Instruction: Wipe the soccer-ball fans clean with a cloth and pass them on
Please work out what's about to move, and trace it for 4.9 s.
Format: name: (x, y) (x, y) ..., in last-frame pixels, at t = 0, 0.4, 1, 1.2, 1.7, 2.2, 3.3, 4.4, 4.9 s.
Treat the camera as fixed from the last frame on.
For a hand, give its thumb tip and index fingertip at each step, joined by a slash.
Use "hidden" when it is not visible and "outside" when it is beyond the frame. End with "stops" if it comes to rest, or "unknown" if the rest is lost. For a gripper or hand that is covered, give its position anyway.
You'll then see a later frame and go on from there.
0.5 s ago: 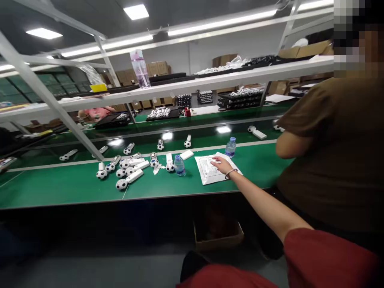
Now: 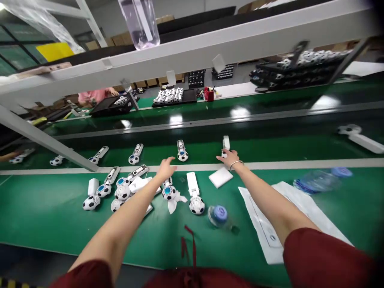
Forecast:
soccer-ball handheld fan: (182, 151) (185, 148) (73, 221) (74, 225) (63, 231) stops
soccer-ball handheld fan: (226, 146) (228, 144) (203, 175) (132, 228) (124, 250) (103, 215) (165, 222) (157, 221) (157, 221)
soccer-ball handheld fan: (136, 154) (136, 154) (136, 154) (136, 154) (136, 154) (136, 154) (136, 154) (190, 151) (183, 146)
clear plastic bottle with blue cap: (221, 218) (221, 218) (221, 218) (221, 218) (221, 218) (221, 218) (221, 218) (251, 228) (221, 191)
small white wiping cloth: (175, 202) (175, 202) (175, 202) (175, 202) (175, 202) (175, 199) (221, 204) hidden (225, 189)
left hand: (177, 167)/(175, 159) (193, 158)/(191, 152) (84, 235)/(81, 227) (86, 234)/(82, 229) (121, 248)/(134, 226) (105, 214)/(115, 212) (159, 227)/(162, 211) (185, 152)/(194, 149) (185, 153)/(182, 148)
right hand: (218, 157)/(223, 150) (223, 155)/(226, 150) (220, 178)/(211, 167) (145, 237)/(152, 216) (120, 235)/(125, 240) (168, 198)/(172, 195) (216, 214)/(215, 207) (280, 211)/(275, 207) (219, 190)/(220, 181)

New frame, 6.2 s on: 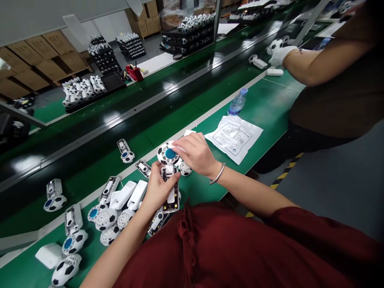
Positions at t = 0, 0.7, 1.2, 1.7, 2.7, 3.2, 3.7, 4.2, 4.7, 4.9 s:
soccer-ball handheld fan: (156, 155) (157, 153) (154, 115) stops
soccer-ball handheld fan: (125, 150) (125, 150) (125, 150) (126, 121) (126, 170) (131, 152) (138, 130) (134, 123) (139, 121) (139, 121)
soccer-ball handheld fan: (55, 195) (55, 195) (55, 195) (55, 195) (55, 195) (55, 195) (55, 195) (55, 195) (123, 143) (113, 139)
small white wiping cloth: (175, 146) (193, 130) (219, 124) (196, 122) (148, 160) (167, 125) (152, 143) (179, 131) (175, 133) (178, 135)
right hand: (176, 149)/(173, 147) (192, 132)/(190, 129) (219, 127)/(220, 124) (197, 127)/(194, 122) (148, 163)/(146, 161) (169, 128)/(167, 126) (155, 141)/(153, 141) (178, 134)/(174, 131) (177, 136)/(173, 133) (179, 139)/(175, 136)

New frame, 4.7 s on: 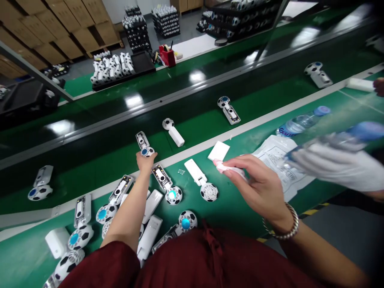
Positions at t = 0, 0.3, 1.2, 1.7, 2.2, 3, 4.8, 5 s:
soccer-ball handheld fan: (145, 146) (137, 142) (191, 216) (169, 160) (170, 132) (240, 120) stops
soccer-ball handheld fan: (202, 181) (202, 181) (202, 181) (202, 181) (202, 181) (192, 202) (173, 140) (173, 140)
soccer-ball handheld fan: (41, 183) (41, 183) (41, 183) (41, 183) (41, 183) (41, 183) (117, 150) (117, 151)
small white wiping cloth: (227, 168) (233, 177) (193, 172) (240, 150) (251, 155) (231, 176) (218, 163) (224, 168)
left hand: (156, 154)/(143, 152) (145, 142)/(135, 140) (170, 166)/(191, 180) (170, 149)/(170, 151) (175, 131)/(170, 129) (190, 185)/(204, 187) (131, 154)/(119, 155) (125, 148)/(114, 145)
right hand: (228, 173)/(225, 168) (234, 182)/(230, 178) (192, 176)/(188, 170) (240, 152)/(235, 149) (253, 157)/(248, 156) (231, 180)/(227, 176) (218, 165)/(216, 164) (221, 169)/(219, 168)

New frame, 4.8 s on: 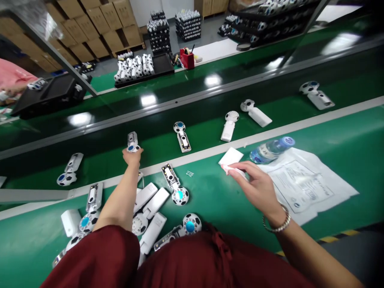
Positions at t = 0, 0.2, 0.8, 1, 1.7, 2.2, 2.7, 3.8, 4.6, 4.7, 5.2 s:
soccer-ball handheld fan: (133, 144) (133, 144) (193, 211) (194, 214) (164, 143) (265, 116) stops
soccer-ball handheld fan: (175, 185) (175, 185) (175, 185) (175, 185) (175, 185) (176, 186) (191, 207) (193, 200) (172, 141) stops
soccer-ball handheld fan: (70, 169) (70, 169) (70, 169) (70, 169) (70, 169) (70, 169) (70, 169) (70, 169) (70, 169) (145, 145) (176, 217)
small white wiping cloth: (232, 170) (239, 175) (208, 183) (199, 182) (230, 173) (227, 169) (222, 181) (224, 170) (232, 162) (225, 162) (215, 176)
left hand: (144, 150)/(133, 149) (140, 143)/(130, 139) (173, 168)/(195, 176) (176, 171)/(196, 175) (169, 137)/(166, 137) (171, 180)/(181, 177) (199, 191)/(191, 182) (201, 193)/(189, 185) (155, 149)/(141, 145) (151, 153)/(140, 152) (142, 159)/(167, 159)
right hand: (232, 172)/(230, 170) (235, 176)/(232, 174) (209, 186)/(203, 180) (202, 187)/(197, 180) (228, 175)/(224, 173) (224, 169)/(222, 167) (221, 182)/(218, 179) (221, 170)/(218, 168) (229, 163)/(227, 162) (224, 163)/(222, 162) (214, 179)/(210, 177)

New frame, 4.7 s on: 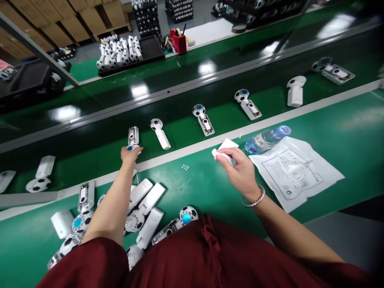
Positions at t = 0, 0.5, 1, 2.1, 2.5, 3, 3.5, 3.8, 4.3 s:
soccer-ball handheld fan: (178, 222) (178, 222) (178, 222) (178, 222) (184, 221) (185, 212) (183, 206) (160, 154) (153, 136)
soccer-ball handheld fan: (133, 141) hidden hidden (166, 141) (180, 135) stops
small white wiping cloth: (220, 155) (210, 172) (192, 190) (240, 170) (217, 175) (193, 191) (194, 178) (214, 171) (223, 162)
left hand: (143, 148)/(131, 148) (130, 157)/(159, 155) (170, 176)/(192, 174) (169, 146)/(160, 139) (183, 235)/(183, 218) (200, 216)/(189, 202) (195, 208)/(184, 197) (170, 154)/(163, 155) (135, 142)/(119, 140)
right hand: (219, 156)/(217, 156) (209, 175)/(205, 173) (192, 195)/(189, 187) (236, 169)/(233, 168) (217, 176)/(214, 175) (192, 194)/(189, 189) (193, 182)/(190, 177) (211, 173)/(209, 170) (220, 164)/(218, 162)

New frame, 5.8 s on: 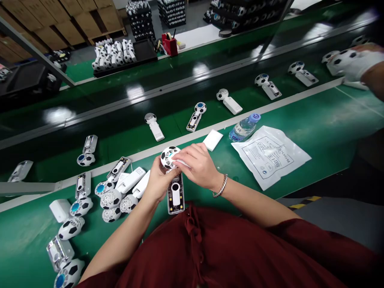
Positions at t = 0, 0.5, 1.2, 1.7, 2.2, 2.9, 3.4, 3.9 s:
soccer-ball handheld fan: (173, 179) (168, 176) (164, 161) (147, 121) (150, 127) stops
soccer-ball handheld fan: (88, 150) (88, 150) (88, 150) (88, 150) (114, 118) (163, 175) (162, 175) (131, 127)
small white wiping cloth: (178, 161) (177, 152) (169, 148) (189, 138) (190, 138) (169, 155) (177, 146) (205, 143)
left hand: (181, 167)/(171, 156) (176, 165)/(167, 156) (173, 154)/(165, 148) (148, 124)/(138, 120) (122, 138)/(106, 132) (150, 146)/(172, 154) (151, 149)/(173, 156) (139, 123)/(139, 129)
right hand: (176, 161)/(174, 158) (173, 152)/(172, 150) (168, 146)/(168, 145) (186, 139)/(185, 138) (189, 135)/(187, 139) (171, 155)/(166, 154) (173, 146)/(171, 145) (199, 142)/(198, 141)

